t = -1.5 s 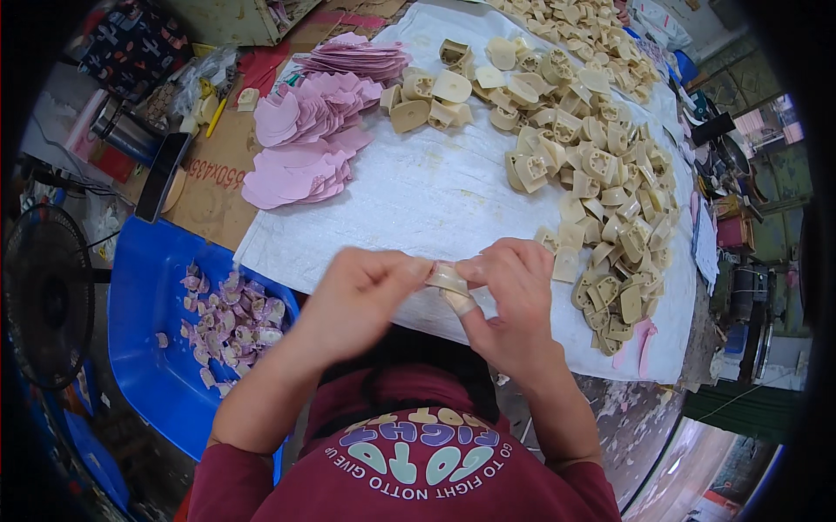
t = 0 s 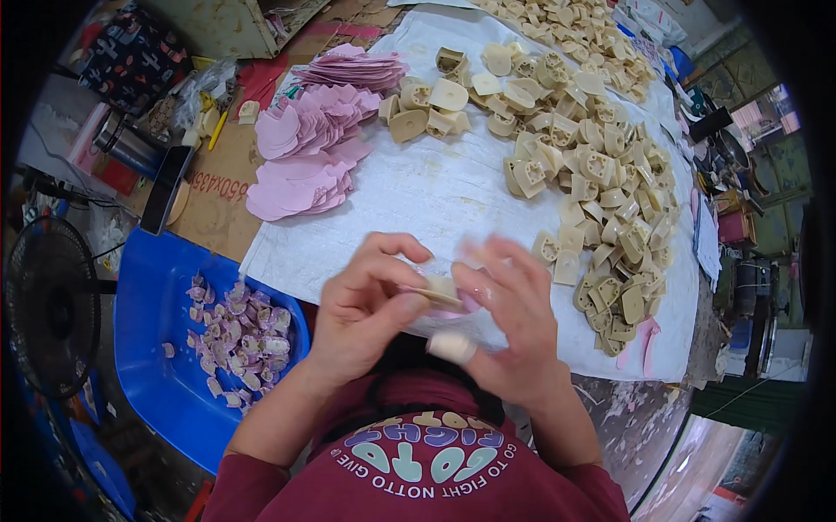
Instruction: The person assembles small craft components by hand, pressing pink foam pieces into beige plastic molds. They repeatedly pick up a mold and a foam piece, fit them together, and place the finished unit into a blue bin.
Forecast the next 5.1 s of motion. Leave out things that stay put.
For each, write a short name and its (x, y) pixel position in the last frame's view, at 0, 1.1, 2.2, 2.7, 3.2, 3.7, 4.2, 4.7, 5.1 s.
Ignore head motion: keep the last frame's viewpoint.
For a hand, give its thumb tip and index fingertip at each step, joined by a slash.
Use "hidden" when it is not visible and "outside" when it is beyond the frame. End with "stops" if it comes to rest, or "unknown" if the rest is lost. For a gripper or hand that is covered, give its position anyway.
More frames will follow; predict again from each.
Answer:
beige plastic mold: (440, 292) (448, 292) (445, 286) (470, 266) (429, 297) (444, 303) (458, 295) (452, 297) (436, 317)
pink glittery foam piece: (451, 311) (445, 300) (431, 285) (461, 255) (432, 282) (437, 315) (450, 283) (445, 295) (428, 327)
left hand: (420, 305)/(422, 288) (447, 306)/(447, 290) (443, 294)/(436, 286) (441, 274)/(461, 268) (418, 255)/(426, 217) (446, 259)/(453, 222) (440, 298)/(435, 219) (448, 329)/(420, 208) (414, 332)/(455, 274)
right hand: (444, 330)/(462, 267) (464, 305)/(471, 285) (464, 295)/(464, 288) (479, 287)/(481, 266) (447, 285)/(427, 255) (452, 282)/(436, 247) (441, 324)/(438, 264) (460, 295)/(442, 257) (453, 299)/(443, 288)

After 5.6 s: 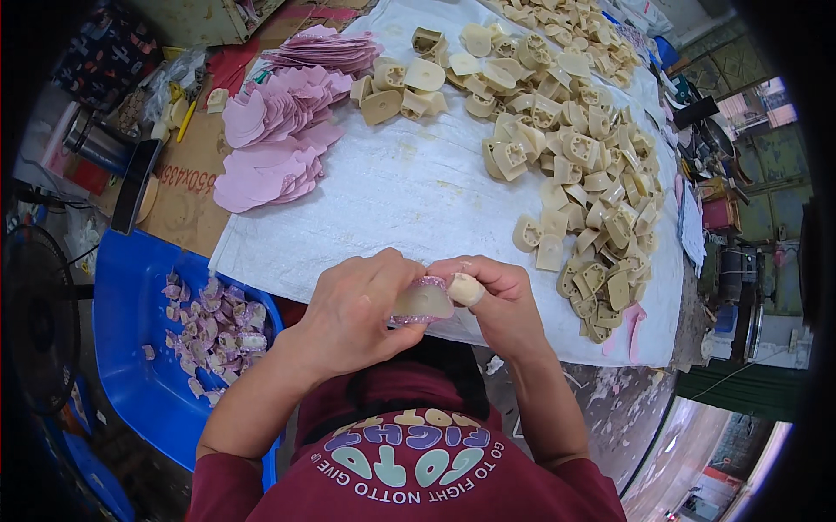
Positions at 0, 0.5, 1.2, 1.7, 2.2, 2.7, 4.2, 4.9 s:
beige plastic mold: (422, 301) (431, 276) (428, 265) (415, 318) hidden hidden hidden hidden
pink glittery foam piece: (421, 313) (433, 256) (431, 246) (415, 340) hidden hidden hidden hidden
stack of pink foam pieces: (268, 177) (268, 177) (268, 177) (268, 177) (268, 177) (257, 169) (387, 221) (391, 205)
pink glittery foam piece: hidden hidden hidden hidden hidden hidden (397, 176) (424, 217)
left hand: (415, 322)/(417, 276) (447, 291)/(421, 257) (414, 266)/(414, 227) (408, 249)/(436, 234) (182, 293)/(183, 287) (247, 266)/(241, 238) (395, 271)/(398, 242) (409, 286)/(396, 239)
right hand: (450, 281)/(434, 273) (460, 257)/(439, 240) (454, 279)/(435, 270) (427, 285)/(400, 311) (307, 266)/(303, 229) (295, 186)/(281, 153) (435, 165)/(432, 149) (463, 224)/(453, 208)

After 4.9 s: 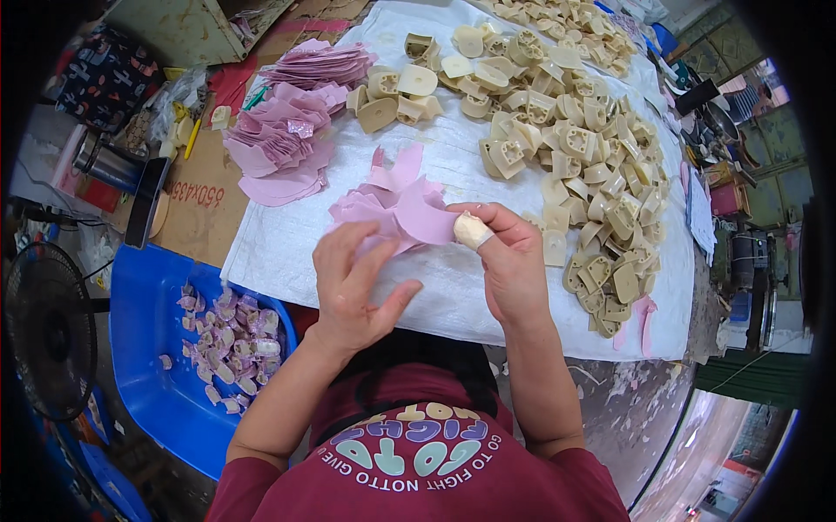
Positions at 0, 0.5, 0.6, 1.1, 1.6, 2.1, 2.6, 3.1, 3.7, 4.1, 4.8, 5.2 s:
pink glittery foam piece: (423, 219) (381, 228) (367, 222) (403, 251) (406, 254) (400, 261) (408, 228) (415, 242) (424, 261) (406, 263) (418, 275) (426, 297)
beige plastic mold: (530, 231) (530, 231) (530, 231) (530, 231) (530, 231) (511, 238) (406, 275) (442, 256) (440, 303) (444, 304) (444, 290) (444, 284)
left hand: (413, 287)/(398, 243) (385, 235)/(400, 217) (374, 230)/(387, 213) (404, 258)/(412, 235) (399, 255)/(416, 241) (394, 243)/(418, 236) (377, 212)/(405, 195) (390, 239)/(429, 222) (397, 245)/(428, 227) (402, 260)/(441, 228) (413, 272)/(429, 262) (434, 278)/(440, 268)
right hand: (461, 225)/(451, 209) (438, 246)/(429, 225) (448, 242)/(448, 222) (437, 250)/(438, 234) (467, 282)/(459, 263) (512, 257)/(525, 226) (400, 299)/(406, 255) (441, 263)/(435, 232) (448, 312)/(461, 281) (452, 309)/(462, 285) (467, 307)/(467, 285) (452, 300)/(451, 279)

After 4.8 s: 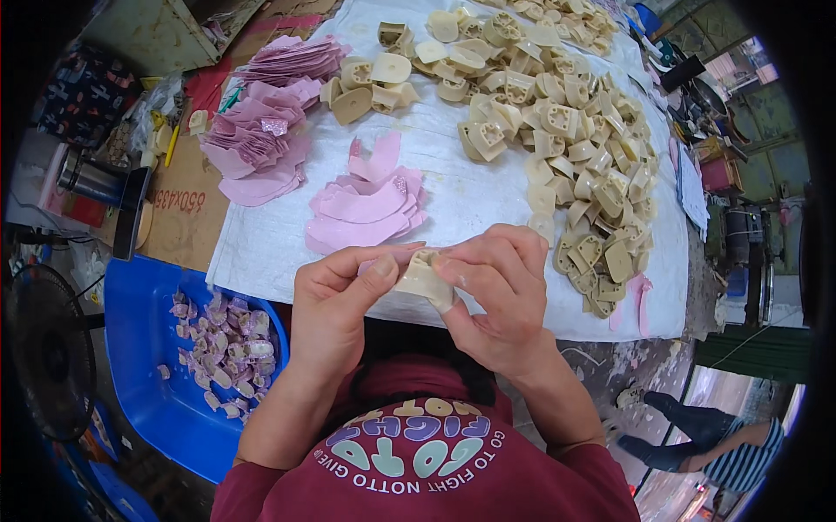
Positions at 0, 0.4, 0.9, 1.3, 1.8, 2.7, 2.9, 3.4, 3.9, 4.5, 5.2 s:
pink glittery foam piece: (397, 264) (408, 286) (420, 310) (406, 281) (403, 282) (442, 267) (444, 274) (427, 265) (420, 261) (410, 270) (418, 281)
beige plastic mold: (426, 278) (427, 271) (422, 292) (429, 274) (426, 272) (415, 297) (417, 301) (406, 278) (404, 268) (416, 279) (405, 269)
left hand: (391, 261)/(409, 250) (416, 266)/(423, 255) (409, 286)/(428, 223) (399, 269)/(413, 254) (407, 294)/(406, 278) (413, 321)/(406, 310) (417, 322)/(413, 316) (402, 301)/(404, 290) (406, 287)/(400, 277) (410, 296)/(413, 290) (406, 287)/(402, 275)
right hand: (451, 294)/(448, 271) (437, 288)/(433, 266) (444, 296)/(434, 277) (419, 285)/(426, 267) (420, 295)/(428, 261) (455, 285)/(432, 247) (461, 282)/(430, 270) (448, 279)/(414, 259) (431, 292)/(417, 255) (460, 283)/(435, 266) (438, 332)/(426, 255)

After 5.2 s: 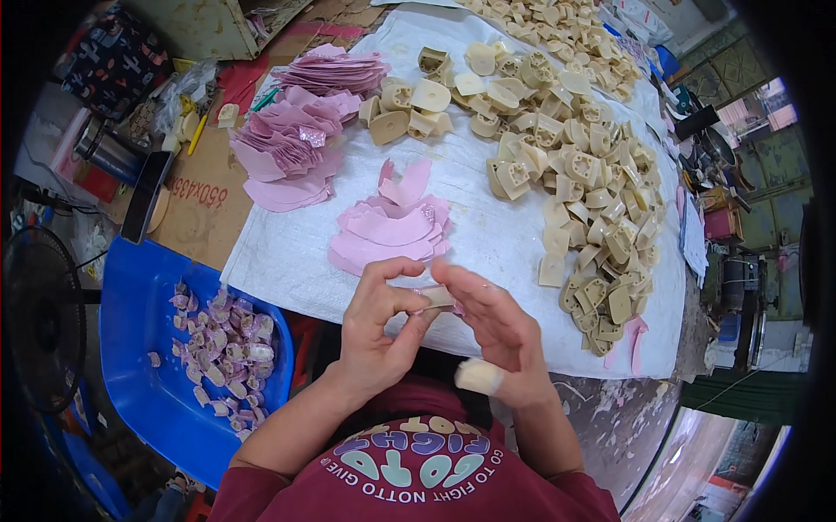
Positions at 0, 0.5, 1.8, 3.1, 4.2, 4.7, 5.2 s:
pink glittery foam piece: (443, 309) (446, 316) (403, 312) (435, 293) (426, 338) (441, 330) (452, 267)
beige plastic mold: (435, 298) (433, 301) (420, 303) (453, 306) (442, 327) (452, 315) (445, 288)
left hand: (426, 312)/(426, 301) (436, 318)/(432, 305) (391, 279)/(424, 251) (436, 315)/(431, 232) (407, 340)/(432, 304) (437, 325)/(439, 291) (453, 308)/(430, 284)
right hand: (459, 358)/(457, 287) (465, 327)/(447, 303) (452, 315)/(451, 269) (456, 321)/(453, 275) (447, 319)/(439, 306) (476, 298)/(457, 287) (479, 275)/(456, 259)

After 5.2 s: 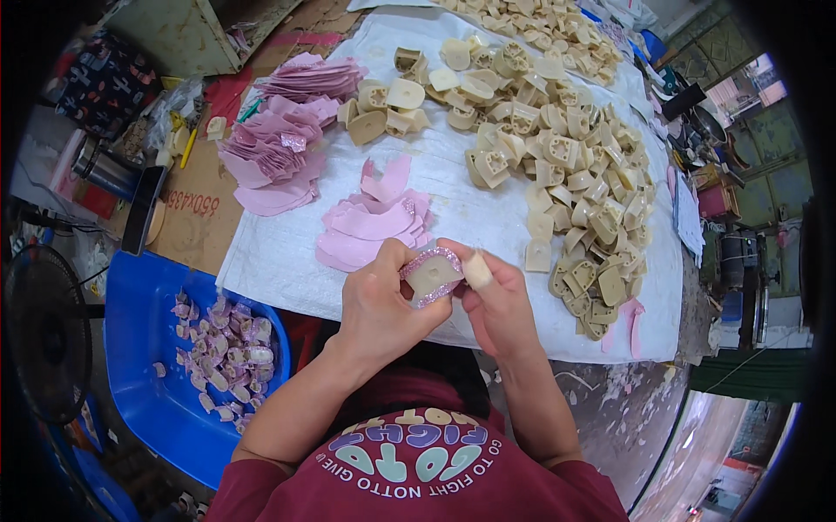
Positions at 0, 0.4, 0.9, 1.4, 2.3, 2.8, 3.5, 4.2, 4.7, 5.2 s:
pink glittery foam piece: (436, 254) (417, 263) (425, 289) (352, 377) hidden hidden hidden hidden hidden hidden
beige plastic mold: (431, 275) (422, 278) (436, 305) (364, 359) hidden hidden hidden hidden hidden hidden
pink glittery foam piece: hidden hidden hidden hidden hidden (397, 215) (452, 265) (439, 290) (405, 276) (424, 302)
left hand: (441, 294)/(416, 272) (419, 291)/(407, 272) (427, 320)/(420, 265) (335, 326)/(387, 269) (235, 306)/(214, 284) (397, 272)/(398, 245) (477, 334)/(470, 270) (474, 311)/(484, 288) (433, 284)/(441, 260) (459, 316)/(468, 290)
right hand: (463, 260)/(440, 246) (444, 279)/(432, 242) (462, 301)/(430, 326) (377, 354)/(365, 374) (440, 283)/(446, 271) (422, 209)/(419, 187) (487, 276)/(488, 243) (491, 300)/(501, 270) (491, 297)/(511, 265) (477, 295)/(486, 263)

